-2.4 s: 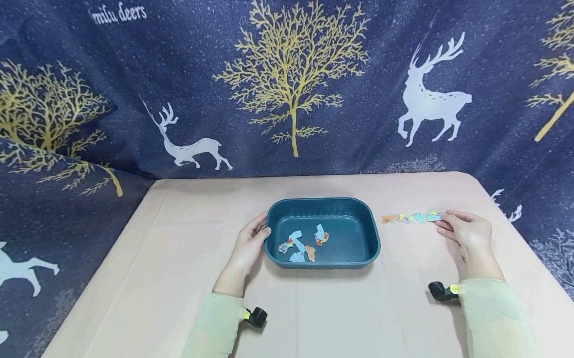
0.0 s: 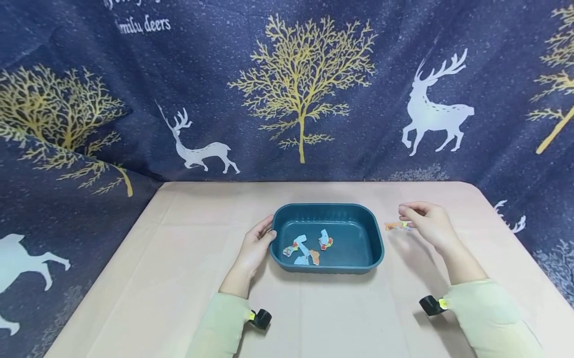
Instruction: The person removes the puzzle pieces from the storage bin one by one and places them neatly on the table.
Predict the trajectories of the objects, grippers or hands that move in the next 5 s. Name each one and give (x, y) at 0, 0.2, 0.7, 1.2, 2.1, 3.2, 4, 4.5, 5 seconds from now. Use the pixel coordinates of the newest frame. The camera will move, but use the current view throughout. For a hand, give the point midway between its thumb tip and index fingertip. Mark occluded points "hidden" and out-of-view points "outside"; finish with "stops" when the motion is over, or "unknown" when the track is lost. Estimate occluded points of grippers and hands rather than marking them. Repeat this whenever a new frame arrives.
right hand: (401, 206) (394, 206) (378, 207) (362, 211) (329, 223) (322, 236) (326, 237) (329, 231) (333, 225)

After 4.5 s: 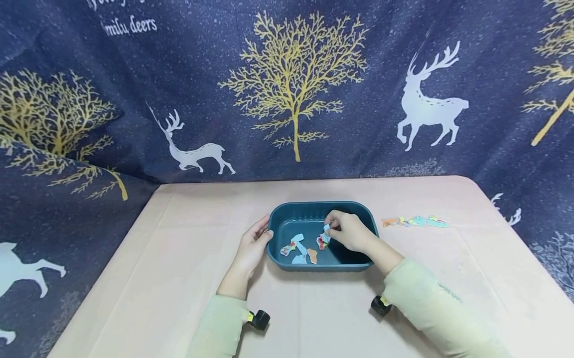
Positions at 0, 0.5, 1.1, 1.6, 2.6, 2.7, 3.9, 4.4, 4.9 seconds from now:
small light blue puzzle piece: (326, 233) (328, 229) (341, 222) (357, 215) (407, 209) (410, 209) (444, 209) (455, 214) (460, 220)
right hand: (325, 229) (329, 224) (344, 216) (362, 209) (417, 203) (419, 203) (455, 205) (465, 213) (470, 220)

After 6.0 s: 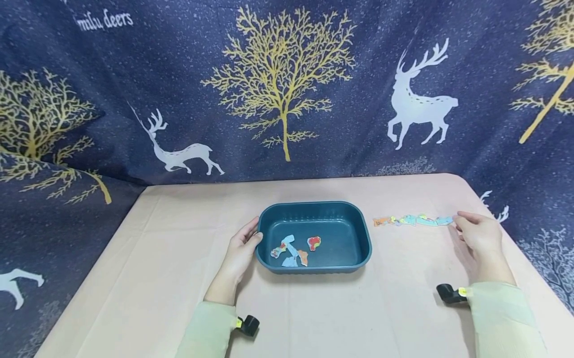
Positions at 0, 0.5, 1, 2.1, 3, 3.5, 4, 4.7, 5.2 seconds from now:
right hand: (460, 215) (447, 209) (418, 205) (378, 208) (339, 217) (317, 228) (312, 235) (312, 246) (316, 248)

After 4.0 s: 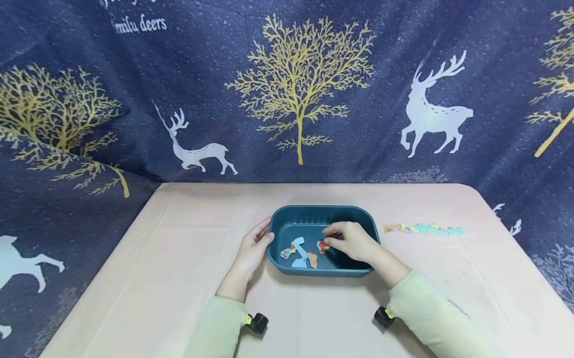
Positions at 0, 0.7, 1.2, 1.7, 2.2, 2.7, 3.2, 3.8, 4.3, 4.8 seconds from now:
red and yellow puzzle piece: (323, 246) (323, 246) (326, 249) (325, 246) (334, 235) (354, 227) (374, 224) (385, 231) (389, 237) (390, 239)
right hand: (324, 238) (323, 248) (327, 250) (328, 245) (337, 234) (358, 226) (379, 222) (392, 228) (394, 233) (396, 237)

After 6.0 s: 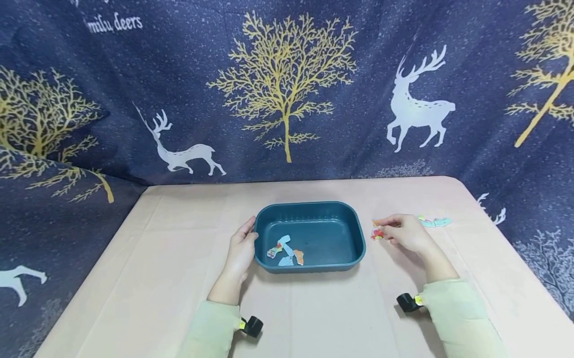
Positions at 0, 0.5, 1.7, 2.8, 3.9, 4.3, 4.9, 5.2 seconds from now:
long blue puzzle piece with cartoon figure: (279, 247) (279, 247) (279, 247) (279, 247) (277, 247) (274, 241) (280, 237) (285, 234)
right hand: (381, 226) (370, 221) (322, 224) (285, 232) (286, 240) (284, 238) (288, 229) (293, 226)

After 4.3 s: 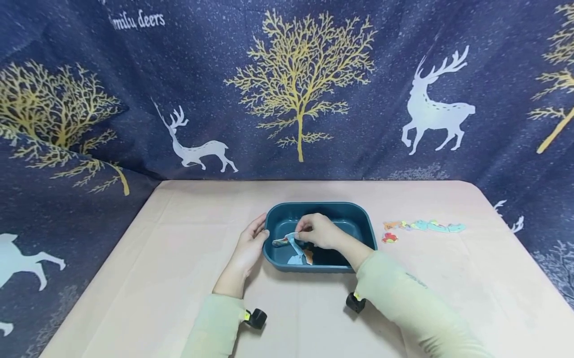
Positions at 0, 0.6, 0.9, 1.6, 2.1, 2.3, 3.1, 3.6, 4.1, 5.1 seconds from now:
long blue puzzle piece with cartoon figure: (285, 240) (291, 235) (297, 233) (319, 226) (342, 223) (348, 224) (385, 217) (400, 219) (411, 223) (415, 231)
right hand: (295, 237) (299, 228) (305, 225) (330, 218) (354, 217) (362, 218) (399, 214) (414, 214) (428, 219) (428, 229)

